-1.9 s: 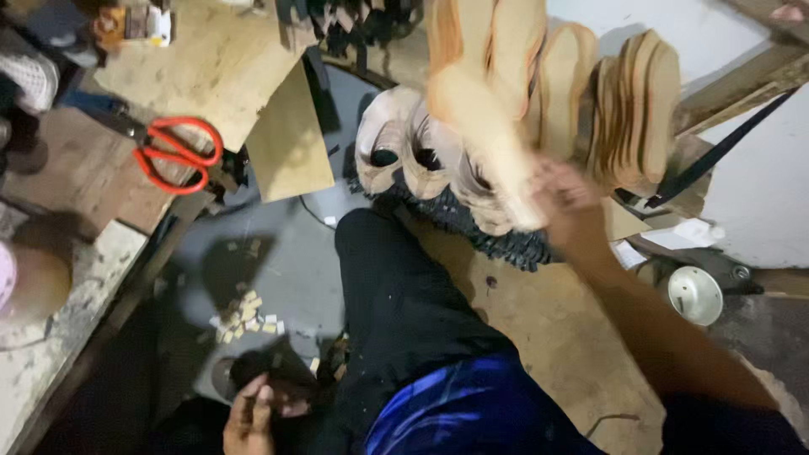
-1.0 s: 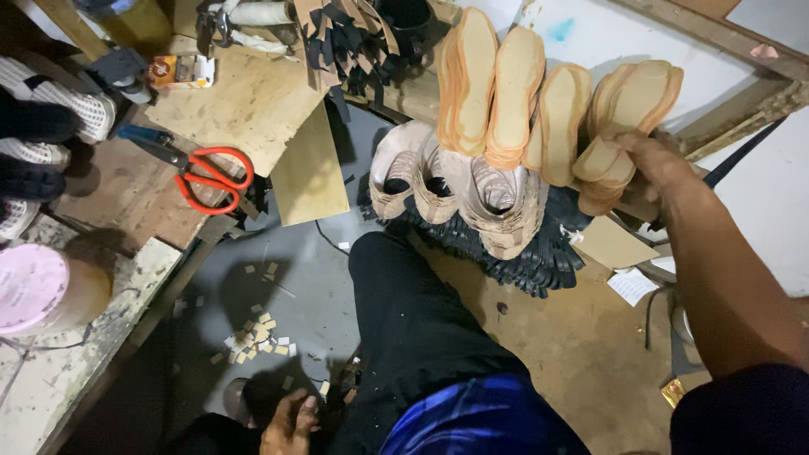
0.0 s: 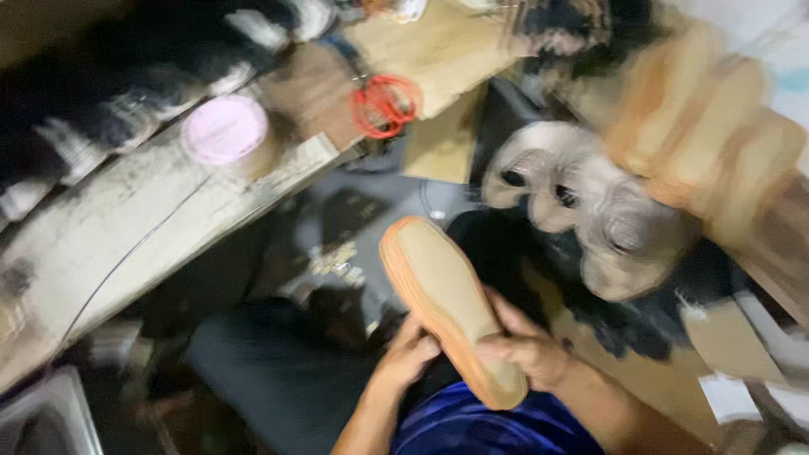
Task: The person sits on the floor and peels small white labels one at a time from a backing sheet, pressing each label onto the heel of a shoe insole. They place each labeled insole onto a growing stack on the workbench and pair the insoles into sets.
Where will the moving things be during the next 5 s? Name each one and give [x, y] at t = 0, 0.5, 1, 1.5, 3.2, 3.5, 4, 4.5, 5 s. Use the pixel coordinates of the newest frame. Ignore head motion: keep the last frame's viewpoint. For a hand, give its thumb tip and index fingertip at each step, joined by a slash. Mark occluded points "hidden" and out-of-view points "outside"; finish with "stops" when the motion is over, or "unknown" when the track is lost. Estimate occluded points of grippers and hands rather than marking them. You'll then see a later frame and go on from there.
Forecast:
stack of tan and orange insoles: [451, 307] [352, 307] [369, 301] [263, 324] [259, 355] [226, 365] [124, 228] [109, 232] [123, 230]
thin dark wire: [133, 253] [133, 253] [133, 253] [133, 253] [182, 263] hidden hidden hidden hidden
left hand: [433, 341]/[453, 286] [373, 321]/[370, 286] [402, 326]/[393, 284] [291, 337]/[315, 288] [259, 388]/[274, 336] [225, 402]/[250, 342] [164, 238]/[170, 213] [137, 239]/[146, 211] [156, 238]/[167, 215]
right hand: [485, 341]/[462, 284] [409, 323]/[403, 282] [416, 346]/[421, 292] [325, 378]/[297, 318] [236, 231]/[240, 224] [346, 309]/[336, 309] [207, 250]/[175, 200] [217, 142]/[206, 111] [189, 228]/[170, 205]

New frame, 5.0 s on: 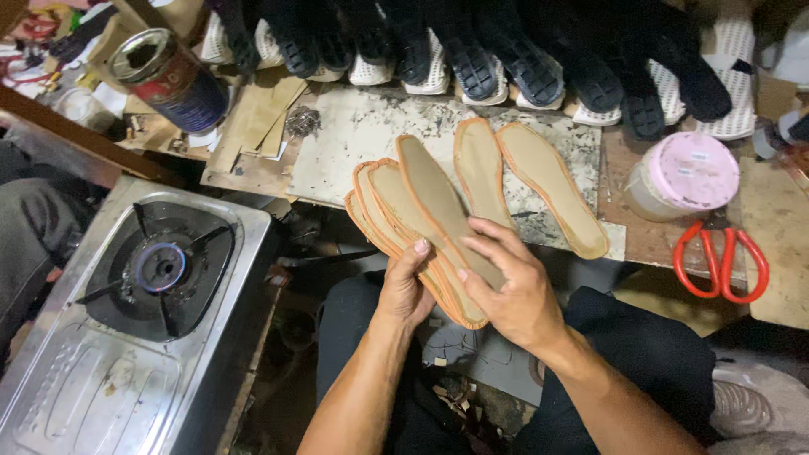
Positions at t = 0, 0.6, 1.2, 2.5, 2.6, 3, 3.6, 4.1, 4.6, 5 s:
stack of tan and orange insoles: [421, 234] [412, 239] [412, 238] [426, 246] [425, 245] [422, 234] [425, 245] [485, 172] [504, 162] [441, 202]
left hand: [421, 244]/[434, 219] [411, 240]/[431, 210] [390, 236]/[432, 213] [384, 228]/[428, 202] [381, 228]/[425, 200] [370, 226]/[432, 196] [365, 227]/[419, 192] [413, 227]/[451, 216] [447, 239]/[468, 233] [450, 237]/[469, 237]
right hand: [460, 274]/[464, 239] [547, 217]/[555, 190] [442, 285]/[452, 242] [487, 233]/[504, 207] [479, 244]/[497, 213] [451, 290]/[453, 255] [492, 257]/[508, 227] [496, 234]/[510, 204] [524, 218]/[547, 162] [477, 249]/[486, 207]

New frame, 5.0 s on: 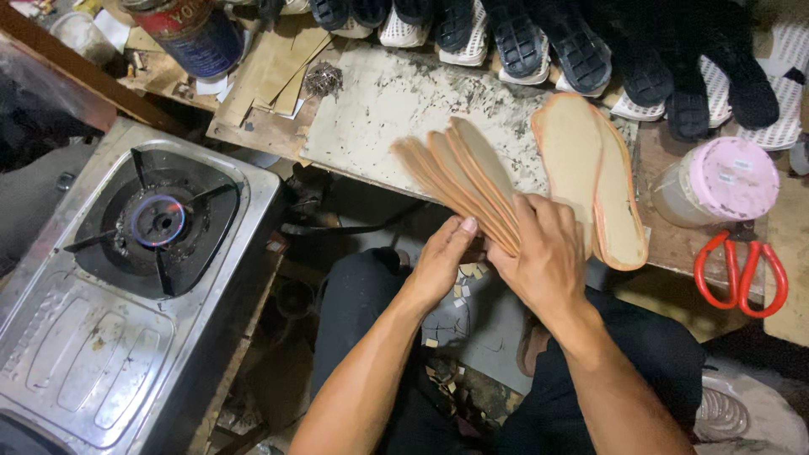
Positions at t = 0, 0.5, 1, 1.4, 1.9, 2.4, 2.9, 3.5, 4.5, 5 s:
stack of tan and orange insoles: [465, 185] [456, 188] [432, 201] [437, 205] [436, 209] [452, 215] [452, 214] [467, 229] [547, 187] [568, 176]
smaller stack of tan and orange insoles: [589, 177] [589, 177] [589, 177] [589, 177] [582, 168] [584, 176] [568, 174] [547, 199] hidden hidden
left hand: [468, 222]/[487, 224] [463, 221]/[483, 216] [424, 213]/[466, 186] [426, 213]/[470, 188] [423, 212]/[459, 206] [442, 218]/[464, 205] [450, 222]/[465, 207] [474, 236]/[472, 214] [566, 232]/[516, 137] [573, 213]/[551, 110]
right hand: [499, 237]/[516, 194] [488, 242]/[507, 201] [471, 261]/[483, 217] [471, 264]/[474, 222] [552, 217]/[597, 171] [558, 223]/[631, 159] [567, 217]/[617, 162] [568, 225]/[552, 215] [520, 258]/[543, 213] [586, 242]/[591, 219]

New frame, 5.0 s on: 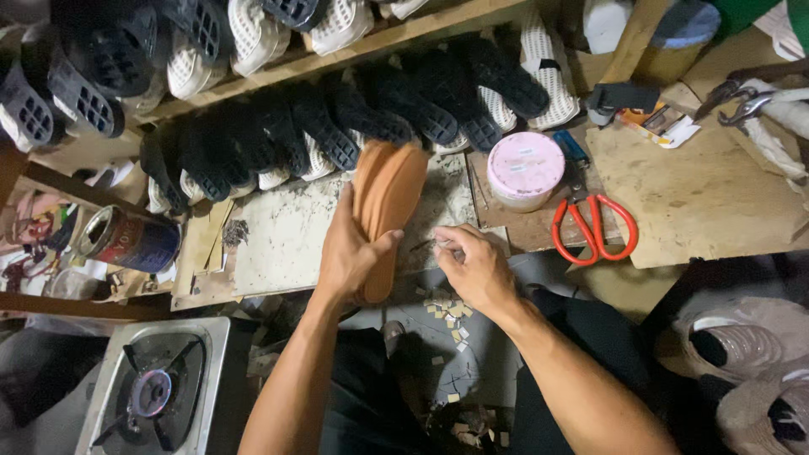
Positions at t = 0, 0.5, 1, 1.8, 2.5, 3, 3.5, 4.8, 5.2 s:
stack of tan and orange insoles: [386, 209] [375, 200] [322, 205] [365, 223] [362, 226] stops
white label backing sheet: hidden hidden hidden outside outside outside outside outside [431, 435]
left hand: [405, 233]/[347, 173] [368, 269]/[339, 202] [362, 244]/[323, 208] [373, 224]/[366, 223] unknown
right hand: [438, 247]/[437, 227] [453, 247]/[453, 233] [448, 238]/[448, 226] [395, 272]/[406, 221] [670, 425]/[679, 399] outside outside outside/[426, 440] outside/[367, 434]

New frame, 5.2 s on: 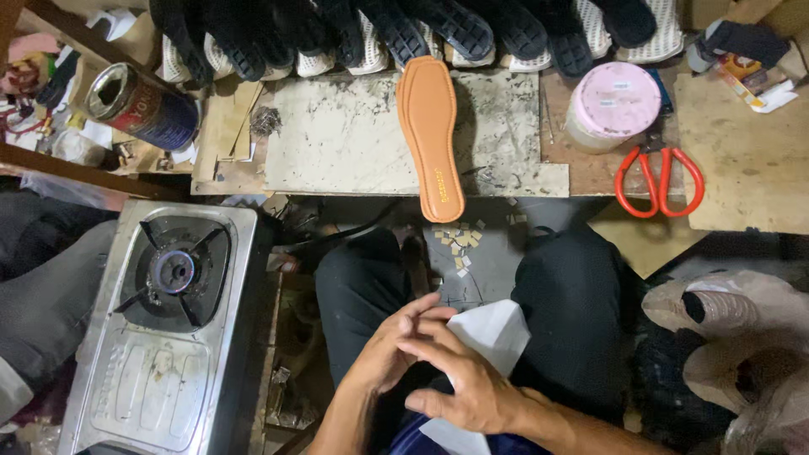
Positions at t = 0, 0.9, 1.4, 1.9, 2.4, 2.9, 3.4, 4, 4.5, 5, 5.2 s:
white label backing sheet: [480, 354] [463, 333] [451, 335] [477, 319] [466, 339] [436, 368] [448, 352] [447, 350] [448, 325] [440, 333] [432, 335]
left hand: [403, 322]/[436, 303] [441, 344]/[465, 305] [410, 354]/[436, 316] [451, 334]/[458, 284] [475, 316]/[485, 284] [457, 297]/[470, 322] [452, 286]/[459, 317] [454, 282]/[461, 289] [439, 273]/[458, 271] stops
right hand: [417, 393]/[410, 345] [509, 359]/[548, 288] [515, 343]/[509, 311] [537, 308]/[542, 254] [550, 282]/[570, 252] [481, 327]/[481, 304] [475, 331]/[476, 315] [470, 326]/[471, 310] [472, 340]/[471, 312] [463, 331]/[449, 313] [463, 332]/[440, 310]

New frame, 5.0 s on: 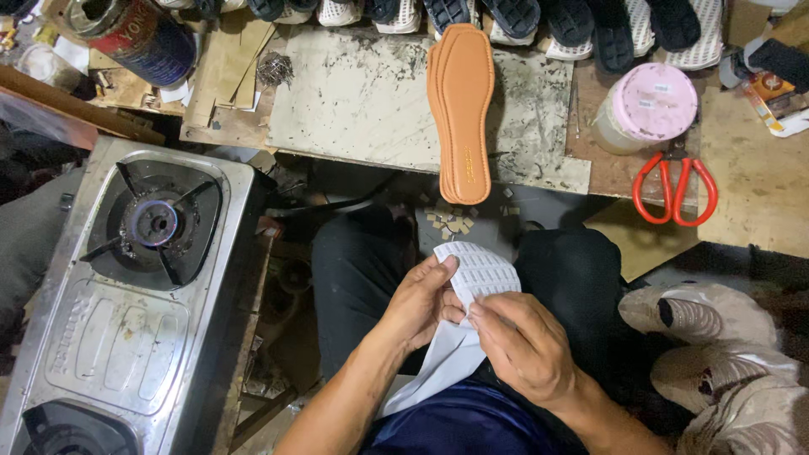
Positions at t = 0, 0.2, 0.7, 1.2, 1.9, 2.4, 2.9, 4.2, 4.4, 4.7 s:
white label backing sheet: [458, 322] [449, 323] [435, 306] [396, 308] [391, 294] stops
orange insole: [465, 114] [465, 114] [465, 114] [465, 114] [439, 91] [472, 78] [452, 63] stops
orange insole: hidden hidden hidden hidden hidden [453, 102] [453, 102] [453, 102] [447, 98] [468, 92]
small white label: hidden hidden [476, 292] [477, 145] [452, 111] [495, 103] hidden hidden [508, 118] hidden
small white label: hidden hidden [486, 260] hidden hidden hidden [494, 91] [445, 110] [438, 110] [468, 107]
left hand: [450, 260]/[470, 261] [449, 258]/[468, 258] [413, 241]/[433, 235] [373, 233]/[384, 233] [368, 229]/[381, 218] stops
right hand: [479, 322]/[474, 303] [478, 323]/[463, 299] [493, 299]/[499, 255] [496, 151]/[535, 88] [461, 117]/[476, 62] [520, 106]/[557, 51] [485, 121]/[510, 77] [453, 105]/[462, 70] [427, 133]/[443, 89] [465, 133]/[475, 86]

